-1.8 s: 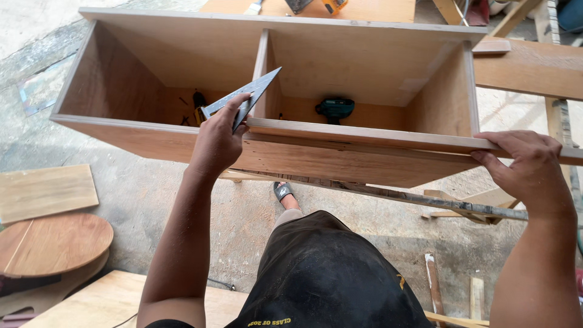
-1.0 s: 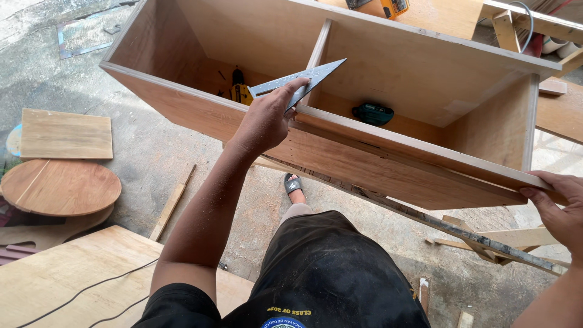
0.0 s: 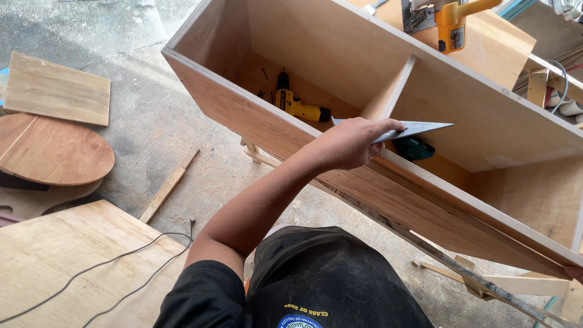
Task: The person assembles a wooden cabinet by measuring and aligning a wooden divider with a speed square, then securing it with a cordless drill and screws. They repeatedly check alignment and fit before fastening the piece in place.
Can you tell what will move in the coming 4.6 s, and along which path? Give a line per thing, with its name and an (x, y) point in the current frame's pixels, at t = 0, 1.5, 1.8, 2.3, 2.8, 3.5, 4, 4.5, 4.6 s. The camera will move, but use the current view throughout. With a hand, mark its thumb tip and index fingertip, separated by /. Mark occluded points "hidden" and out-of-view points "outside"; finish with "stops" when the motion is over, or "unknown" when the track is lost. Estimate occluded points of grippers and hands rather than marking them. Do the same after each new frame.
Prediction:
metal speed square: (401, 130) (419, 53) (377, 73) (383, 116) (386, 117) (385, 115) (387, 117) (385, 46) (382, 37)
long wooden strip: (506, 224) (531, 175) (506, 180) (514, 212) (532, 217) (528, 219) (527, 221) (543, 151) (551, 135)
left hand: (374, 148)/(401, 129) (404, 76)/(405, 51) (365, 98)/(368, 74) (363, 139)/(384, 115) (367, 143)/(390, 114) (374, 143)/(386, 114) (375, 143)/(387, 114) (378, 76)/(380, 46) (376, 68)/(376, 38)
right hand: (553, 242)/(554, 233) outside (572, 227)/(579, 216) (563, 245)/(568, 237) (577, 247)/(582, 234) outside (580, 256)/outside outside outside

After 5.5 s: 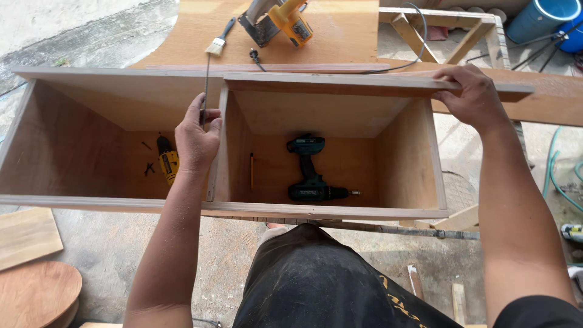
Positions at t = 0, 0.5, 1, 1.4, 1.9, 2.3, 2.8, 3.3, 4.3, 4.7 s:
metal speed square: (205, 91) (221, 106) (215, 107) (210, 104) (189, 105) (163, 131) (13, 171) (28, 100) (136, 155) (148, 158)
long wooden strip: (378, 86) (363, 81) (362, 80) (371, 79) (390, 101) (385, 129) (392, 124) (466, 181) stops
yellow cordless drill: (169, 162) (169, 162) (169, 162) (169, 162) (169, 162) (169, 162) (169, 162) (169, 162) (169, 156) (128, 160)
left hand: (218, 120)/(204, 94) (217, 122)/(203, 96) (218, 123)/(204, 97) (218, 122)/(204, 97) (203, 120)/(190, 96) (187, 124)/(182, 105) (115, 148)/(122, 130) (90, 136)/(105, 133) (152, 158)/(151, 163) (150, 166)/(147, 168)
right hand: (433, 93)/(435, 78) (433, 93)/(431, 81) (433, 94)/(430, 78) (433, 94)/(430, 78) (454, 133)/(446, 121) (402, 196)/(412, 169) (355, 188)/(373, 159) (160, 161)/(169, 153) (181, 160)/(191, 152) (123, 176)/(131, 147)

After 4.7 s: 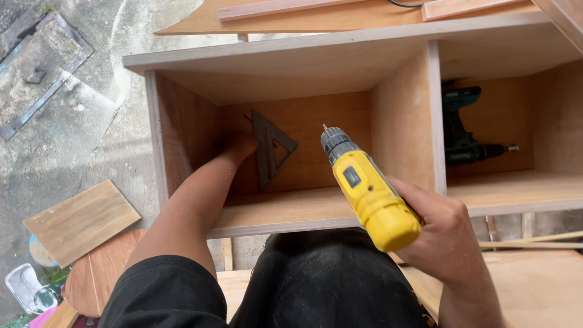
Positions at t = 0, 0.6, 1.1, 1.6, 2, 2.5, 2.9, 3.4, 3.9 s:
yellow cordless drill: (369, 193) (524, 292) (464, 315) outside outside (451, 327) (456, 327) outside (446, 327)
black screw: hidden hidden (437, 244) (446, 266) (433, 258) (435, 254) (439, 257) (434, 260) (436, 256)
left hand: (252, 145)/(250, 149) (323, 130)/(325, 119) (434, 240)/(436, 237) (448, 257)/(446, 254) (439, 254)/(432, 252) (443, 254)/(438, 247) (445, 258)/(442, 252) (439, 258)/(433, 256) (442, 256)/(437, 250)
right hand: (380, 219)/(380, 179) (480, 281)/(478, 280) (443, 317)/(469, 318) outside outside outside outside outside outside/(459, 325)

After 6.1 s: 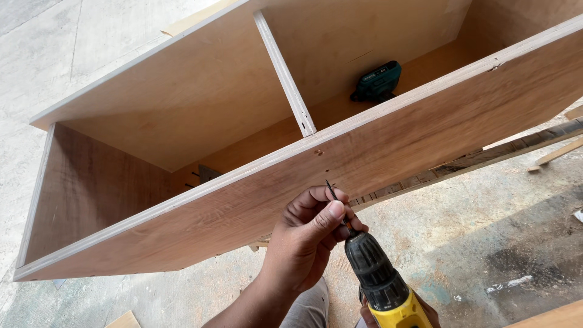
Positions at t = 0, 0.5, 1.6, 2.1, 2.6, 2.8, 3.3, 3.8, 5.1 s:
yellow cordless drill: (392, 301) (388, 312) (387, 317) (377, 311) (383, 307) (379, 296) (390, 308) (396, 311) (376, 287)
black screw: (332, 190) (326, 170) (323, 171) (321, 172) (327, 172) stops
left hand: (340, 206)/(343, 200) (334, 184)/(339, 181) (329, 169)/(331, 178) (327, 167)/(327, 174) (313, 183)/(322, 188) (227, 60)/(232, 77) (278, 4)/(261, 20) (289, 17)/(259, 21) (276, 31)/(259, 20)
right hand: (406, 285)/(378, 273) (404, 288)/(387, 288) (352, 308)/(370, 305) (342, 293)/(355, 289) (349, 301)/(367, 281) (344, 288)/(354, 279) (364, 297)/(367, 291) (362, 294)/(369, 303) (357, 276)/(357, 273)

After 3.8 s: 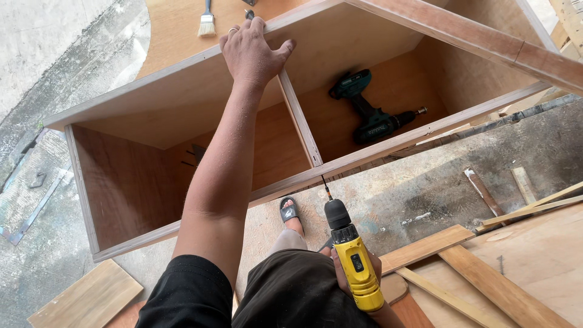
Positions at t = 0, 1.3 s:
yellow cordless drill: (355, 260) (346, 248)
left hand: (291, 41)/(264, 38) (279, 51)/(264, 37)
right hand: (336, 251)/(340, 256) (334, 242)/(334, 240)

